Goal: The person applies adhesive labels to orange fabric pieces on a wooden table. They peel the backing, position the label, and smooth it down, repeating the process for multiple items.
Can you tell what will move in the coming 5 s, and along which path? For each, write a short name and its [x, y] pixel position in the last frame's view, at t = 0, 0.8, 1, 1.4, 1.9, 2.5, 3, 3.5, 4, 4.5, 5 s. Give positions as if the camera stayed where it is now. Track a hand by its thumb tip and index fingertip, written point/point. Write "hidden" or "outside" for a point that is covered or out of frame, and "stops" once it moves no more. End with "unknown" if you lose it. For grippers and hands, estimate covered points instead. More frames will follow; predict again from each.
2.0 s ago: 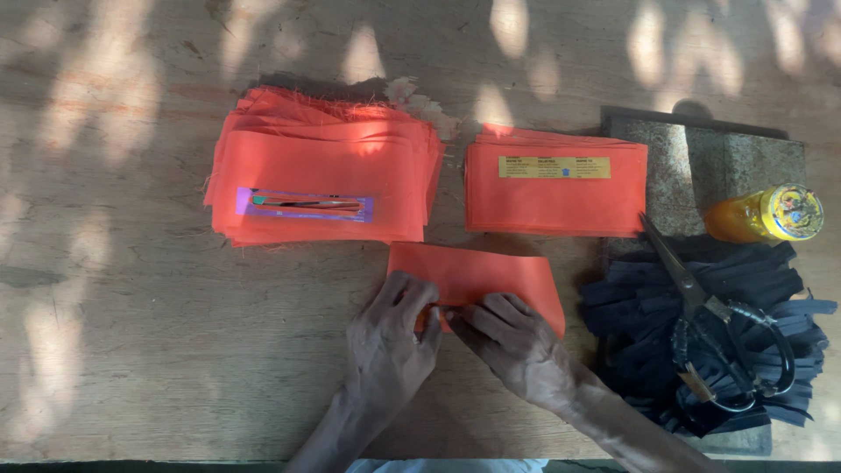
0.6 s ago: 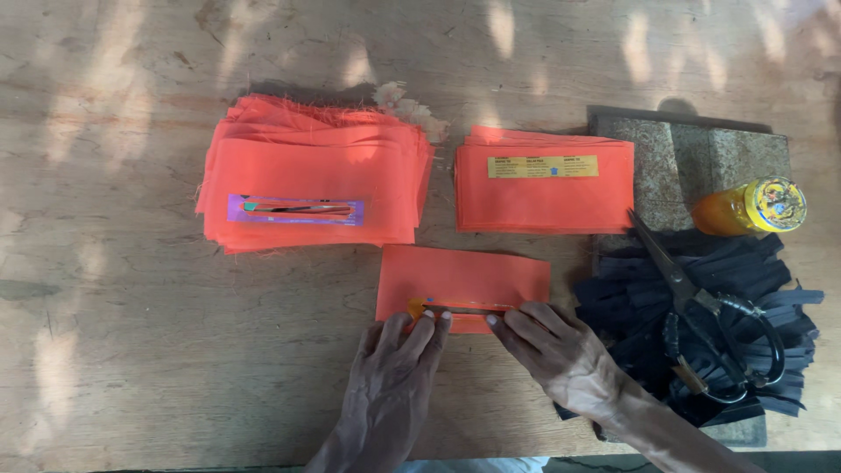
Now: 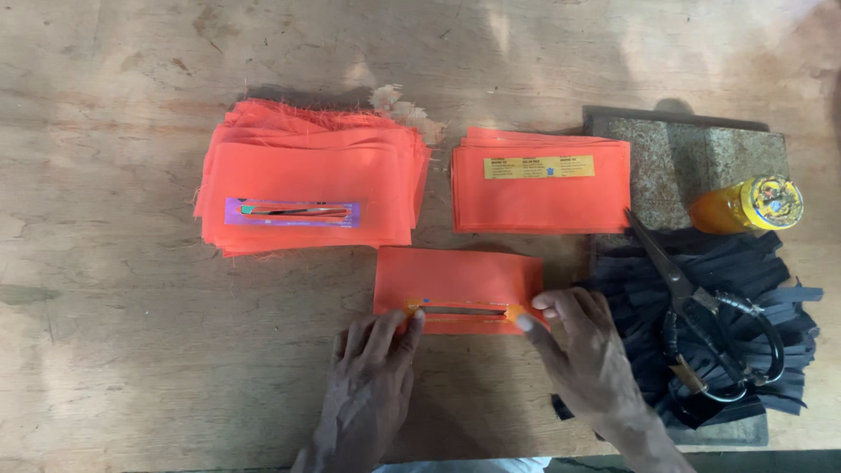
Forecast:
orange fabric piece with slit orange label: [459, 290] [446, 281] [440, 282] [446, 263] [460, 258] [457, 250] [442, 248] [434, 267] [428, 267] [420, 258] [415, 263]
left hand: [409, 361]/[420, 312] [475, 327]/[467, 302] [476, 326]/[470, 301] [468, 313]/[448, 282] [477, 307]/[474, 287] [459, 307]/[451, 270] [479, 310]/[467, 280] [489, 318]/[481, 290] [479, 316]/[475, 300] [469, 315]/[451, 301] [469, 317]/[447, 271]
right hand: [529, 321]/[542, 307] [532, 335]/[525, 277] [509, 320]/[519, 275] [495, 307]/[518, 278] [495, 307]/[533, 276] [507, 291]/[524, 257] [501, 288]/[522, 259] [511, 282]/[520, 254] [492, 291]/[514, 255] [491, 297]/[505, 249] [493, 295]/[514, 251]

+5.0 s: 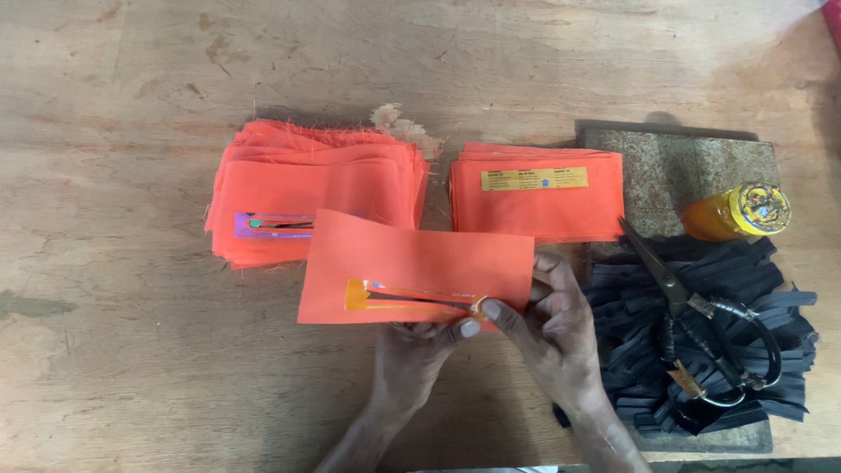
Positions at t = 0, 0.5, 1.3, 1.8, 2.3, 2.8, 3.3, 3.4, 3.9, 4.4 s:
orange fabric piece with slit orange label: [417, 273] [418, 265] [438, 274] [478, 277] [490, 283] [471, 287] [475, 281] stops
left hand: [470, 326]/[448, 281] [465, 319]/[443, 283] [456, 316]/[436, 290] [413, 299]/[385, 275] [422, 311]/[419, 286] [419, 305]/[393, 280] [420, 303]/[390, 271] [419, 302]/[389, 271] [411, 299]/[382, 272] [416, 291]/[386, 256]
right hand: [493, 304]/[513, 260] [486, 319]/[495, 278] [513, 308]/[517, 276] [552, 305]/[555, 276] [551, 307]/[556, 276] [541, 320]/[548, 287] [547, 312]/[557, 277] stops

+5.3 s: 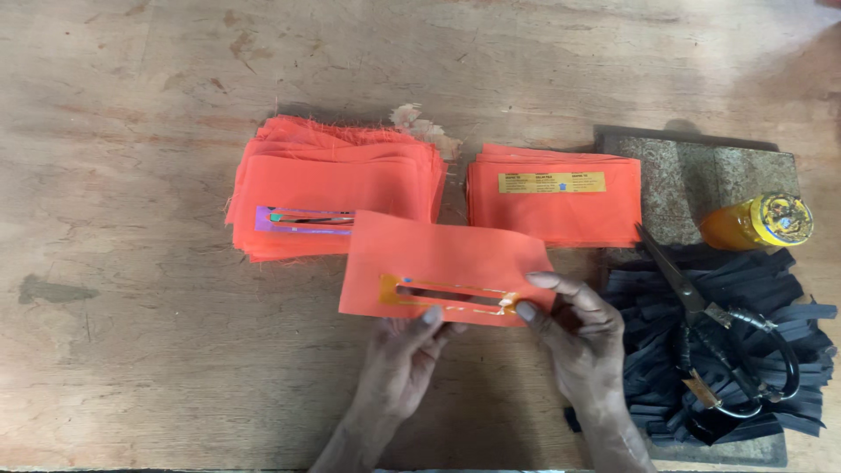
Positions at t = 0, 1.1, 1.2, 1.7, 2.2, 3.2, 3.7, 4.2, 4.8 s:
orange fabric piece with slit orange label: [447, 269] [424, 302] [439, 302] [413, 292] [405, 292] [419, 297] [423, 265] [421, 266] [432, 272]
left hand: [428, 312]/[426, 281] [466, 302]/[468, 294] [467, 299]/[474, 288] [453, 293]/[458, 283] [442, 296]/[448, 279] [468, 317]/[467, 297] [464, 315]/[457, 289] [461, 318]/[458, 293] [468, 314]/[459, 289]
right hand: [523, 313]/[534, 281] [479, 299]/[496, 276] [476, 297]/[494, 273] [480, 295]/[494, 274] [479, 290]/[491, 273] [478, 300]/[499, 260] [493, 290]/[493, 263] [482, 305]/[498, 261] [493, 306]/[502, 263]

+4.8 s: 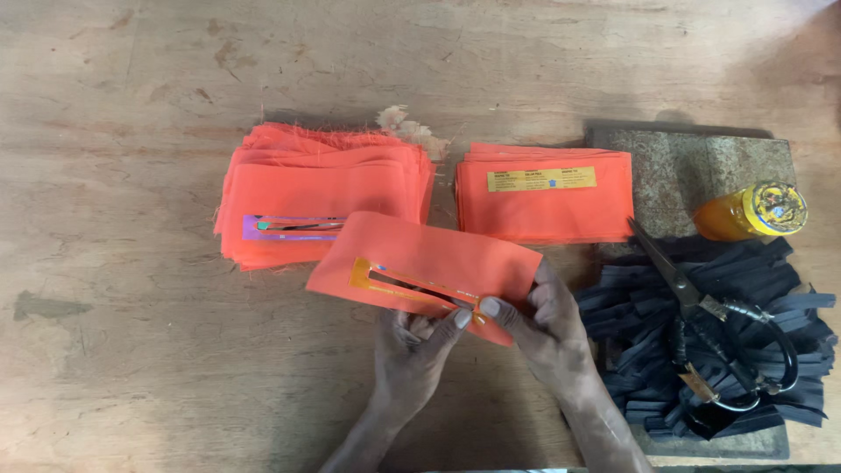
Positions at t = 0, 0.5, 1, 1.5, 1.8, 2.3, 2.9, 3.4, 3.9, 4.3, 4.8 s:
orange fabric piece with slit orange label: [426, 273] [433, 265] [422, 282] [418, 278] [422, 286] [397, 288] [409, 287] [455, 281] [466, 279] [461, 301] [460, 299]
left hand: [462, 314]/[453, 289] [463, 319]/[459, 288] [456, 316]/[451, 289] [457, 309]/[447, 289] [452, 305]/[444, 282] [451, 300]/[446, 283] [458, 306]/[447, 284] [419, 298]/[406, 277] [399, 284]/[379, 259] [393, 295]/[369, 267] [398, 303]/[393, 274]
right hand: [487, 305]/[495, 261] [486, 302]/[500, 263] [489, 302]/[488, 262] [471, 317]/[489, 272] [493, 302]/[484, 269] [509, 300]/[487, 272] [473, 311]/[490, 263] [516, 303]/[546, 259] [560, 323]/[585, 255] [520, 353]/[524, 295] [526, 336]/[521, 285]

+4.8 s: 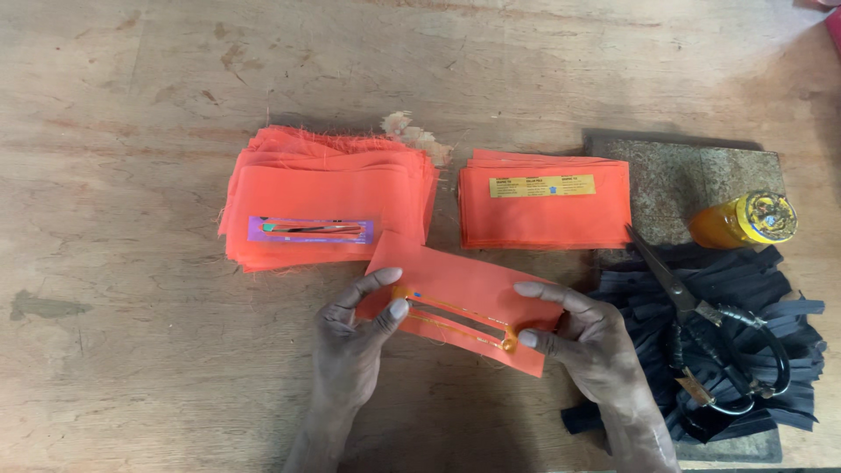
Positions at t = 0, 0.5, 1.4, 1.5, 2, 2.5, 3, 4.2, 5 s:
orange fabric piece with slit orange label: [460, 304] [462, 299] [438, 265] [427, 267] [421, 266] [484, 254] [456, 252] [328, 208] [324, 217]
left hand: [399, 307]/[393, 278] [387, 313]/[378, 274] [469, 322]/[444, 283] [464, 315]/[434, 275] [462, 320]/[446, 285] [451, 306]/[422, 291] [413, 288]/[404, 262] [362, 268]/[351, 214] [396, 282]/[375, 220]
right hand: [525, 341]/[520, 290] [520, 342]/[518, 291] [502, 314]/[503, 274] [502, 312]/[515, 256] [487, 305]/[505, 256] [511, 308]/[525, 249] [540, 301]/[552, 279] [415, 235]/[418, 206] [503, 259]/[502, 222]

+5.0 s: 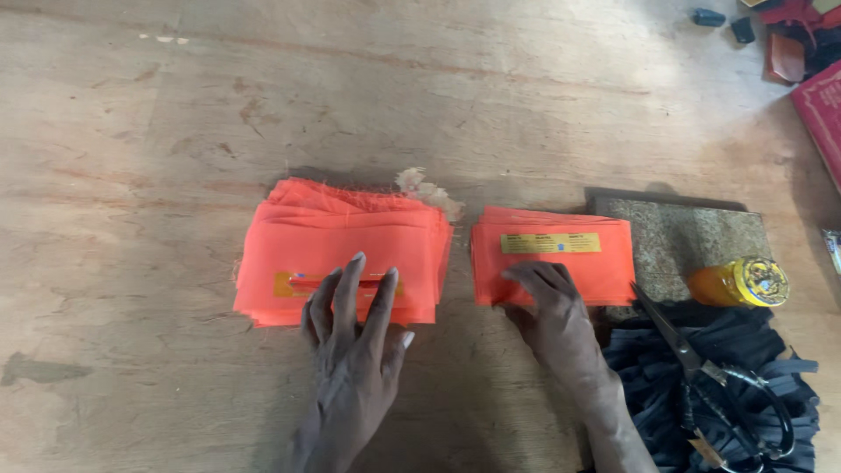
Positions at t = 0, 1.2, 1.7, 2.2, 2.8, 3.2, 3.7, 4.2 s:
orange fabric piece with yellow printed label: [553, 263] [556, 263] [662, 263] [506, 333] [481, 411] [473, 411] [475, 408] [479, 390]
left hand: [407, 334]/[389, 274] [488, 341]/[489, 305] [530, 326]/[515, 278] [459, 358]/[441, 314] [436, 406]/[436, 330] [432, 412]/[420, 329] [436, 420]/[427, 332] [436, 379]/[438, 361]
right hand: [508, 308]/[508, 272] [498, 298]/[511, 272] [666, 290]/[674, 283] [477, 415]/[475, 393] [474, 397]/[471, 366] [467, 396]/[473, 361] [478, 397]/[483, 375] [458, 380]/[464, 364]

